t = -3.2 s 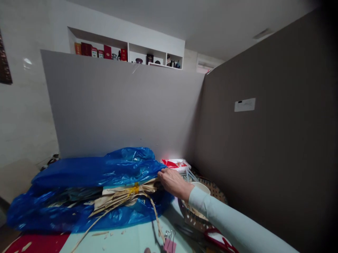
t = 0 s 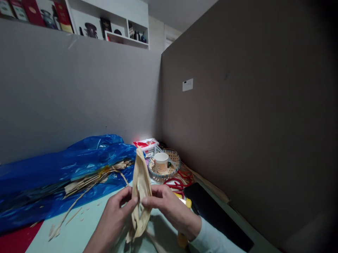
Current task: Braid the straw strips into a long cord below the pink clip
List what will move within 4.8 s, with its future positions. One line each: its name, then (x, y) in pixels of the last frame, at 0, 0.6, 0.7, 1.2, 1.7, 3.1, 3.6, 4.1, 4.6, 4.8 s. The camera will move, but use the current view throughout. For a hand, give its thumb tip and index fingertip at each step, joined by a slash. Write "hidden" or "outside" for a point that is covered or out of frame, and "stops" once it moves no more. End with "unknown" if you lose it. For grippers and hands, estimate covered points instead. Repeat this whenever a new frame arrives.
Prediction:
wide straw husk: (141, 193) (168, 170) (170, 166) (140, 198) (143, 199) (163, 180) (143, 196) (141, 198) (142, 201) (142, 202)
narrow straw strip: hidden (84, 190) (71, 171) (129, 193) (132, 190) (83, 183) (127, 186) (128, 186) (131, 185) (131, 184)
left hand: (143, 199)/(143, 195) (97, 180)/(94, 179) (86, 180)/(82, 180) (145, 194)/(143, 192) (146, 196)/(145, 189) (104, 183)/(103, 185) (144, 195)/(141, 201) (147, 199)/(143, 200) (147, 201)/(142, 198) (146, 201)/(141, 199)
right hand: (142, 202)/(139, 204) (166, 167)/(170, 179) (168, 165)/(168, 179) (137, 209)/(129, 201) (141, 199)/(140, 200) (162, 179)/(158, 183) (141, 199)/(146, 195) (138, 202)/(146, 201) stops

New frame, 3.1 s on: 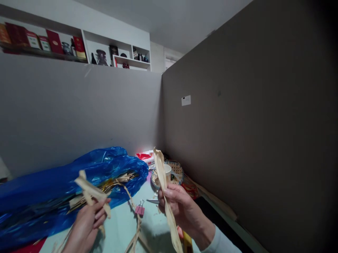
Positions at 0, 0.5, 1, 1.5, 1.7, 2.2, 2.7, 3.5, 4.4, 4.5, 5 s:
wide straw husk: (165, 193) (146, 211) (144, 213) (145, 216) (145, 217) (153, 210) (143, 219) (189, 176) (192, 199) stops
narrow straw strip: (88, 197) (130, 199) (131, 200) (134, 199) (134, 198) (123, 196) (136, 193) (123, 196) (155, 190) (153, 199) (154, 211)
left hand: (107, 197)/(107, 199) (147, 210)/(144, 216) (150, 214)/(146, 215) (151, 216)/(145, 213) (149, 216)/(144, 214) (138, 207)/(132, 216) (154, 221)/(151, 217) (130, 197)/(136, 203) (136, 218)/(134, 224) (142, 226)/(139, 231) (144, 227)/(143, 233)
right hand: (164, 192)/(161, 196) (144, 213)/(149, 209) (142, 218)/(149, 217) (141, 217)/(149, 215) (143, 217)/(149, 215) (172, 222)/(169, 216) (137, 222)/(144, 212) (195, 186)/(196, 192) (157, 198)/(154, 211) (156, 207)/(150, 216) (152, 213)/(148, 231)

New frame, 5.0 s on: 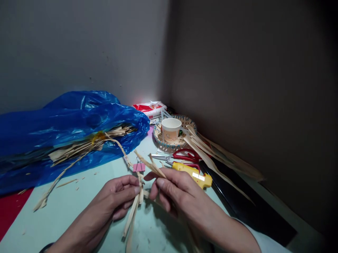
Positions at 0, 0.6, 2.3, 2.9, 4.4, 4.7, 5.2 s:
narrow straw strip: (160, 174) (155, 182) (150, 196) (146, 199) (146, 228) (147, 231) hidden
left hand: (146, 188)/(144, 192) (149, 193)/(142, 195) (147, 193)/(144, 200) (144, 195)/(146, 199) (147, 192)/(147, 192) (148, 198)/(145, 192) (149, 198)/(150, 198)
right hand: (157, 177)/(152, 196) (150, 189)/(151, 191) (155, 193)/(154, 205) (152, 209)/(152, 211) (150, 199)/(149, 210) (152, 197)/(157, 213) (151, 216)/(149, 221)

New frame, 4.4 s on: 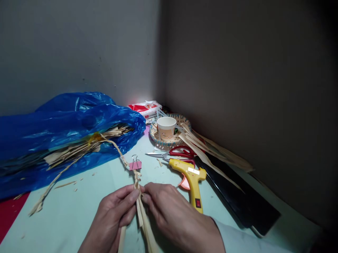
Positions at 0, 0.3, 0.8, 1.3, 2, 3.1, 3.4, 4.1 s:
left hand: (145, 188)/(144, 188) (146, 193)/(143, 189) (146, 194)/(148, 194) (144, 193)/(145, 195) (144, 195)/(139, 198) unknown
right hand: (148, 195)/(147, 205) (149, 193)/(155, 208) (148, 210)/(147, 215) (136, 226)/(136, 225) (145, 201)/(144, 213) (142, 196)/(138, 211) (141, 195)/(140, 210) (148, 199)/(153, 213)

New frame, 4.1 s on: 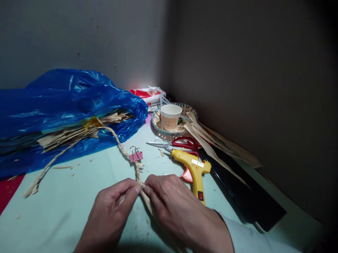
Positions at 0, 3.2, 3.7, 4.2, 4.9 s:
right hand: (149, 189)/(153, 203) (151, 184)/(146, 183) (144, 188)/(143, 202) (139, 185)/(138, 195) (141, 188)/(143, 193)

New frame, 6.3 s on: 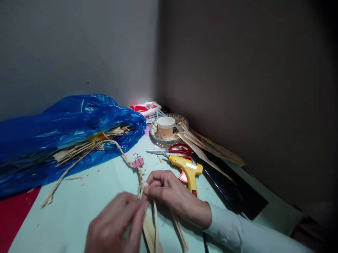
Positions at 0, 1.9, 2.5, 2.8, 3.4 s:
left hand: (142, 205)/(147, 206) (149, 190)/(151, 198) (149, 193)/(147, 188) (148, 193)/(142, 187) (144, 198)/(139, 205)
right hand: (144, 194)/(147, 193) (143, 213)/(136, 223) (144, 194)/(146, 203) (144, 190)/(150, 207) (145, 189)/(147, 210)

